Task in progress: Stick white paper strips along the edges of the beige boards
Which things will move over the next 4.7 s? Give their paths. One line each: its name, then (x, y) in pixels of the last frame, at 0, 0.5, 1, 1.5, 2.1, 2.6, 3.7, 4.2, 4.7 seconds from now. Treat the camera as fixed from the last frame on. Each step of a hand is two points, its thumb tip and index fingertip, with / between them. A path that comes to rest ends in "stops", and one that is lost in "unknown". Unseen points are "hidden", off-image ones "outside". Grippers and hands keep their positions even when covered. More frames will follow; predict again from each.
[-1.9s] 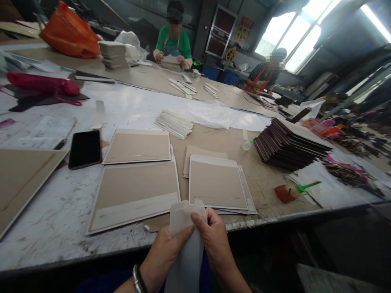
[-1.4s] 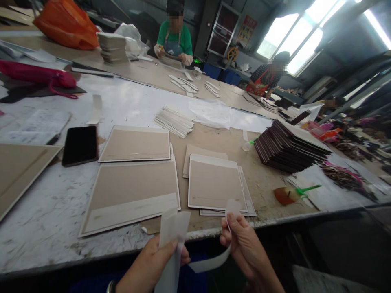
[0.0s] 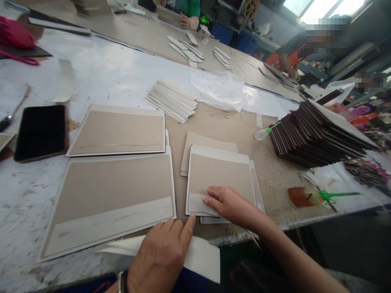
bunch of white paper strips: (166, 254) (167, 246) (169, 243) (169, 242) (181, 238) (177, 236) (178, 234) (176, 236) (174, 238)
left hand: (173, 235)/(193, 218) (172, 231)/(193, 213) (173, 231)/(194, 213) (173, 231)/(193, 213) (168, 228)/(193, 211) (169, 225)/(190, 210) (170, 228)/(189, 210) unknown
right hand: (205, 199)/(214, 208) (204, 198)/(211, 207) (205, 199)/(210, 206) (206, 202)/(210, 204) (255, 208)/(262, 216) (251, 206)/(255, 209) (249, 207)/(255, 210) (249, 208)/(256, 210) (258, 217)/(258, 201)

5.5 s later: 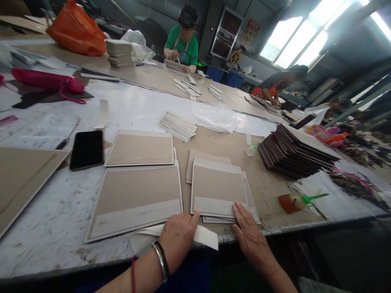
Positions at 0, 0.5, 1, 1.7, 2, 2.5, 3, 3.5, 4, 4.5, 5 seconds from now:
bunch of white paper strips: (180, 234) (181, 226) (83, 204) (64, 187) (14, 263) (17, 290) outside (84, 282) outside (47, 280) (49, 277)
white paper strip: hidden hidden hidden hidden hidden hidden hidden (92, 285) (132, 229) (131, 224) (126, 223)
beige board with white edges: (142, 148) (142, 148) (142, 148) (143, 151) (144, 182) (143, 188) (139, 188) stops
left hand: (185, 224)/(198, 212) (191, 231)/(198, 215) (97, 161)/(104, 166) (95, 158)/(74, 168) (72, 204)/(61, 221) (61, 232)/(80, 224) (35, 253)/(71, 249) (95, 267)/(110, 279) (56, 269)/(76, 254) (57, 254)/(81, 242) (59, 250)/(83, 240)

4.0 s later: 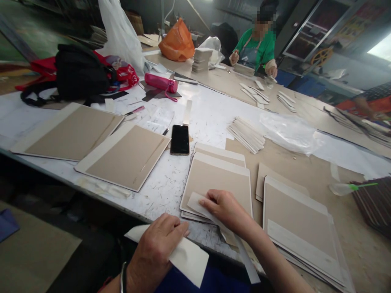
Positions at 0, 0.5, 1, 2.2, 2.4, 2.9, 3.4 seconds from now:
bunch of white paper strips: (171, 248) (177, 238) (180, 237) (184, 238) stops
white paper strip: (227, 230) (221, 222) (219, 219) (216, 209) stops
left hand: (183, 233)/(189, 227) (182, 222)/(190, 219) (185, 220)/(191, 217) (188, 230)/(193, 221) stops
right hand: (202, 201)/(211, 209) (199, 201)/(206, 207) (196, 201)/(202, 206) (248, 215)/(252, 221) (246, 215)/(250, 220) (245, 216)/(248, 219) (244, 218)/(247, 218)

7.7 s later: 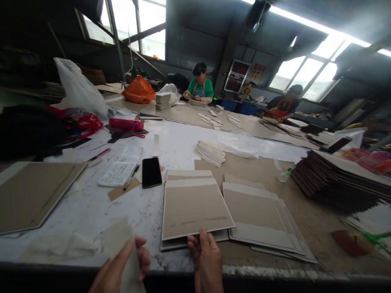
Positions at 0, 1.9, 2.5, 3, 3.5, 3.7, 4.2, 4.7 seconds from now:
bunch of white paper strips: (125, 260) outside (143, 271) (143, 268) (143, 267) (145, 265) (153, 266) (155, 265)
white paper strip: hidden (203, 234) (188, 233) (186, 231) (187, 232) (191, 229) stops
left hand: (131, 239)/(140, 243) (184, 283)/outside (150, 258)/(161, 235) (152, 252)/(163, 231) (154, 252)/(164, 233) (158, 252)/(166, 232) (162, 256)/(172, 233) (163, 255)/(174, 232)
right hand: (204, 227)/(199, 234) (195, 218)/(198, 229) (173, 221)/(175, 224) (172, 221)/(175, 224) (201, 231)/(205, 234) (218, 225)/(223, 232) (220, 224)/(222, 226) (219, 227)/(221, 228)

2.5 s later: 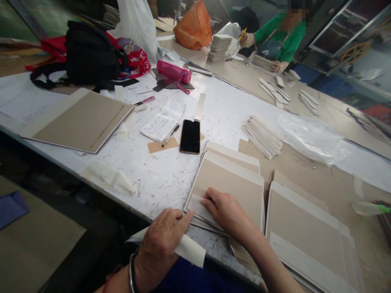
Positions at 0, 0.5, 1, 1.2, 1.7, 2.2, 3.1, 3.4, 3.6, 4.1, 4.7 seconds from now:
bunch of white paper strips: (171, 242) (171, 239) (171, 237) (173, 236) (181, 242) (184, 244) (183, 244) (184, 245) (185, 245) (176, 243) (173, 243)
left hand: (178, 230)/(194, 214) (181, 226)/(196, 211) (183, 225)/(196, 211) (187, 227)/(197, 212) (190, 233)/(204, 217) (191, 233)/(208, 218) (195, 239)/(206, 218) (197, 242)/(207, 218) (197, 241)/(209, 218) (189, 231)/(201, 215) (183, 229)/(200, 215)
right hand: (205, 201)/(207, 205) (204, 200)/(206, 204) (236, 228)/(239, 234) (258, 232)/(262, 243) (258, 229)/(258, 232) (255, 231)/(257, 232) (258, 234)/(262, 238) (257, 234)/(261, 239) stops

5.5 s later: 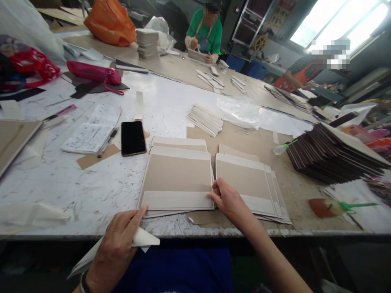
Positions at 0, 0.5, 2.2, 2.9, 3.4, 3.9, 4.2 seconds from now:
bunch of white paper strips: (121, 243) (119, 243) outside outside (9, 247) (64, 248) (132, 246)
beige board with white edges: (13, 142) (13, 142) (13, 142) outside outside (185, 181) (178, 185)
left hand: (138, 226)/(146, 206) (132, 227)/(145, 205) outside outside unknown
right hand: (212, 194)/(213, 191) (187, 225)/(189, 202) unknown

